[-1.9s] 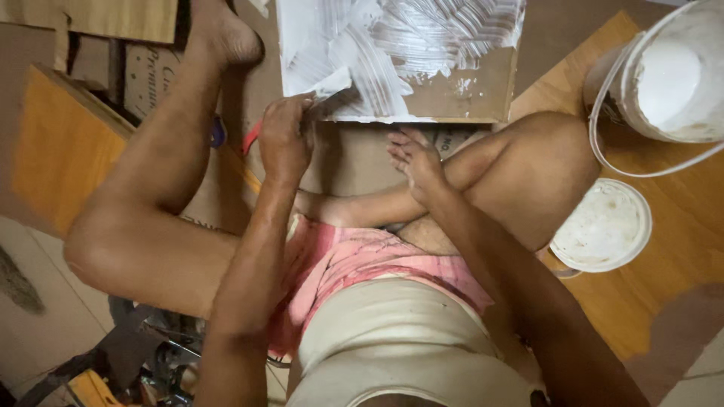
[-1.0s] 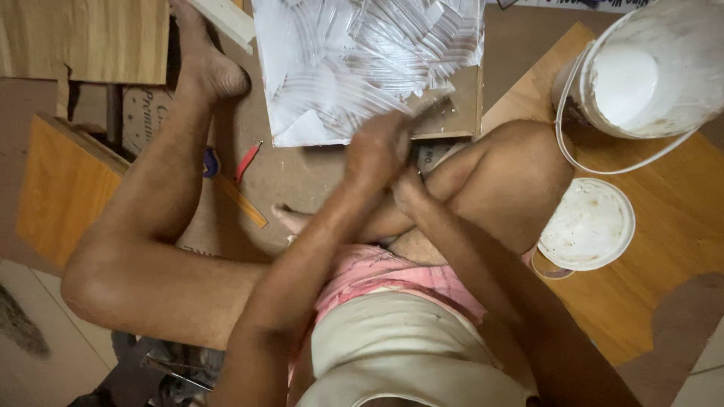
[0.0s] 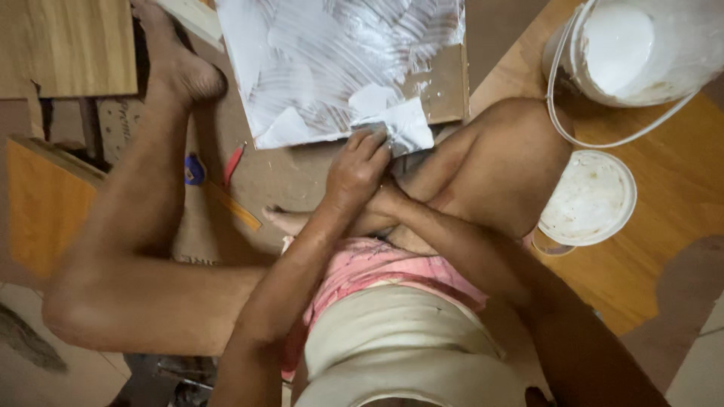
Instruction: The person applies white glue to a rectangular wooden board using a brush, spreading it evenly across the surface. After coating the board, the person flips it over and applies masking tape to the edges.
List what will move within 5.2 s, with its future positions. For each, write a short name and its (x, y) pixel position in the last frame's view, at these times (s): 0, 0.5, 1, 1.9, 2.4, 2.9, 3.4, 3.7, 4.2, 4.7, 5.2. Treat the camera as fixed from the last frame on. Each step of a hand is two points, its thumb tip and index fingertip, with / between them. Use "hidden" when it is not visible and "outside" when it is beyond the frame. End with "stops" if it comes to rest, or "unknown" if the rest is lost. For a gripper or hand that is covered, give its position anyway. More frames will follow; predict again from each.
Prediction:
flat metal glue spreader: (398, 129) (357, 125) (342, 149) (320, 116) (367, 84) (392, 97) (445, 73) outside (665, 35) (663, 41) (678, 25)
left hand: (381, 159)/(386, 144) (349, 150)/(352, 139) (330, 174)/(328, 166) (318, 143)/(312, 141) (304, 94)/(300, 92) (376, 102)/(374, 101) (424, 107)/(428, 94) outside (611, 40)/(630, 34) (634, 31)/(638, 31) (622, 37)/(629, 18)
right hand: (353, 186)/(346, 177) (348, 218)/(339, 206) (359, 231)/(352, 223) (360, 241)/(342, 224) (357, 242)/(342, 225) (356, 240)/(346, 224) (347, 235)/(335, 219) (355, 229)/(338, 209) (366, 215)/(344, 194) (362, 210)/(341, 192) (364, 199)/(342, 184)

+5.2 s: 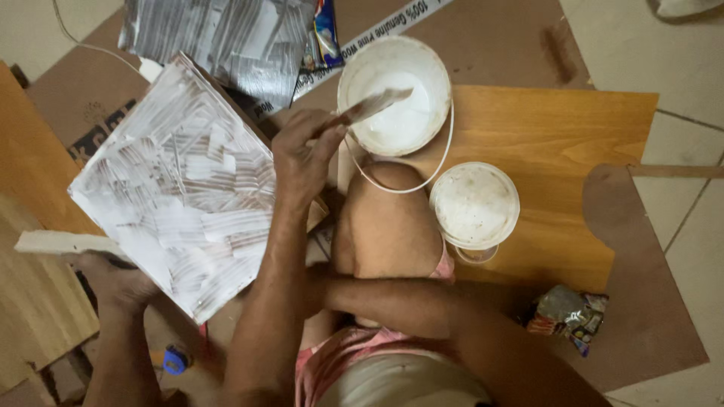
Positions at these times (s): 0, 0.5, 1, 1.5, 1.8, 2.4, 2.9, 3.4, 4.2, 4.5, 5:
flat metal glue spreader: (369, 107) (334, 117) (237, 156) (281, 231) (227, 182) (264, 154) (243, 147) (283, 205) (293, 242) (326, 257) (319, 231)
left hand: (343, 131)/(339, 119) (324, 138)/(319, 125) (220, 188)/(213, 178) (282, 266)/(284, 255) (220, 208)/(218, 202) (261, 184)/(261, 179) (237, 176)/(235, 168) (273, 237)/(271, 229) (289, 277)/(285, 268) (309, 277)/(308, 269) (309, 255)/(312, 248)
right hand: (295, 311)/(274, 308) (295, 305)/(275, 303) (296, 295)/(279, 294) (298, 293)/(282, 290) (299, 297)/(282, 293) (292, 300)/(277, 296) (293, 301)/(279, 294) (291, 304)/(280, 295) (295, 309)/(289, 296) (290, 303)/(287, 288) (289, 262)/(297, 248)

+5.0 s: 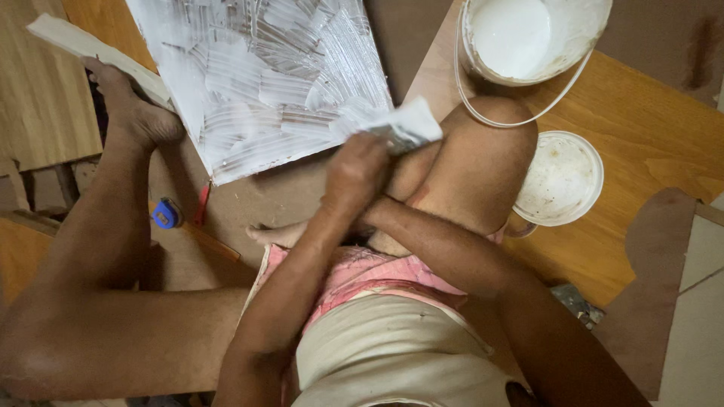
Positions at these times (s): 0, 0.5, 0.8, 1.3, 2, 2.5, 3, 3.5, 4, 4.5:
flat metal glue spreader: (405, 129) (373, 149) (332, 143) (375, 159) (370, 143) (325, 146) (399, 107) outside (392, 2) outside
left hand: (381, 152)/(390, 145) (353, 172)/(359, 159) (312, 163)/(313, 157) (354, 177)/(359, 169) (349, 172)/(356, 157) (307, 163)/(309, 155) (378, 117)/(379, 107) (145, 6)/(144, 14) (70, 27)/(91, 53) outside
right hand: (344, 157)/(357, 147) (327, 217)/(320, 211) (330, 217)/(322, 211) (322, 210)/(314, 202) (323, 210)/(314, 197) (325, 214)/(314, 201) (331, 214)/(316, 199) (330, 212)/(315, 196) (324, 216)/(311, 202) (328, 215)/(317, 199)

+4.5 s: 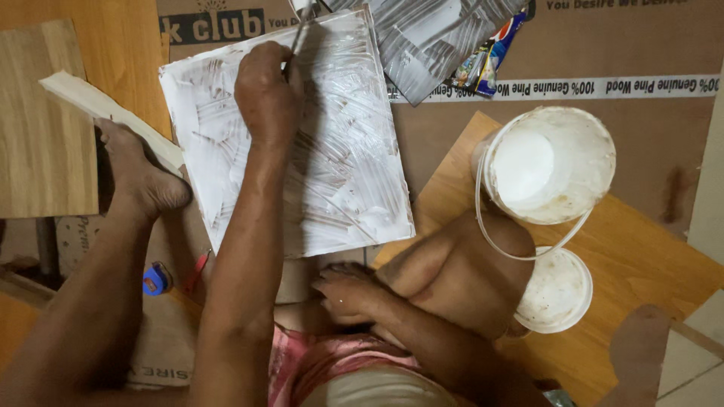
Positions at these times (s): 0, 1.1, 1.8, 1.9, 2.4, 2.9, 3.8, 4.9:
flat metal glue spreader: (301, 34) (333, 29) (275, 55) (231, 62) (236, 68) (137, 75) hidden (473, 239)
left hand: (293, 59)/(289, 60) (317, 38)/(314, 34) (276, 75)/(278, 73) (235, 81)/(238, 84) (236, 88)/(236, 87) (130, 91)/(133, 88) (135, 139)/(134, 133) (425, 258)/(442, 243)
right hand: (328, 307)/(316, 285) (329, 302)/(317, 283) (329, 303)/(317, 282) (323, 302)/(310, 279) (332, 296)/(316, 275) (328, 296)/(312, 275) (322, 297)/(307, 275) (345, 310)/(337, 290)

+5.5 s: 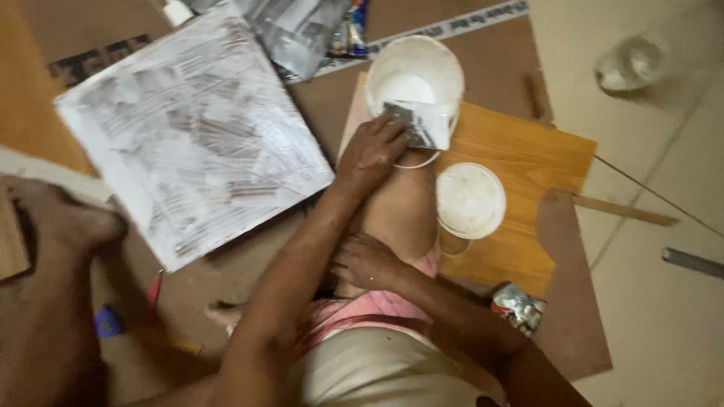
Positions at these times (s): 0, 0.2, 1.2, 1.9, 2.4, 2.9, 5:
wood-grain laminate sheet: (288, 27) (288, 27) outside outside outside outside (166, 76)
left hand: (396, 147)/(406, 136) (400, 146)/(408, 134) (136, 97)/(130, 86) (144, 83)/(140, 74) outside outside (38, 193)/(34, 189)
right hand: (332, 271)/(324, 256) (333, 271)/(324, 254) outside outside outside outside outside

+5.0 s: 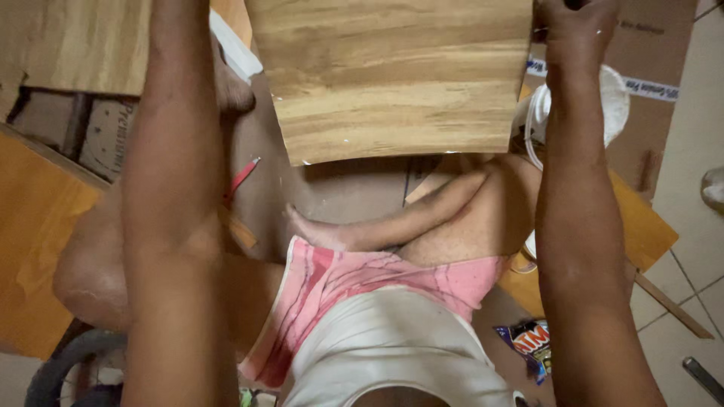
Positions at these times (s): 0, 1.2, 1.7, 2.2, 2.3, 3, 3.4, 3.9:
wood-grain laminate sheet: (390, 62) (359, 94) (377, 97) (372, 116) (373, 116) (369, 123) (367, 119) (367, 113)
left hand: (133, 93)/(129, 85) (269, 21)/(264, 16) (254, 129)/(246, 118) (286, 187)/(261, 161) (286, 188)/(262, 162) (282, 185)/(266, 166) stops
right hand: outside (480, 46)/(483, 53) (471, 140)/(487, 112) (466, 177)/(480, 146) (466, 180)/(479, 148) (466, 177)/(474, 152) stops

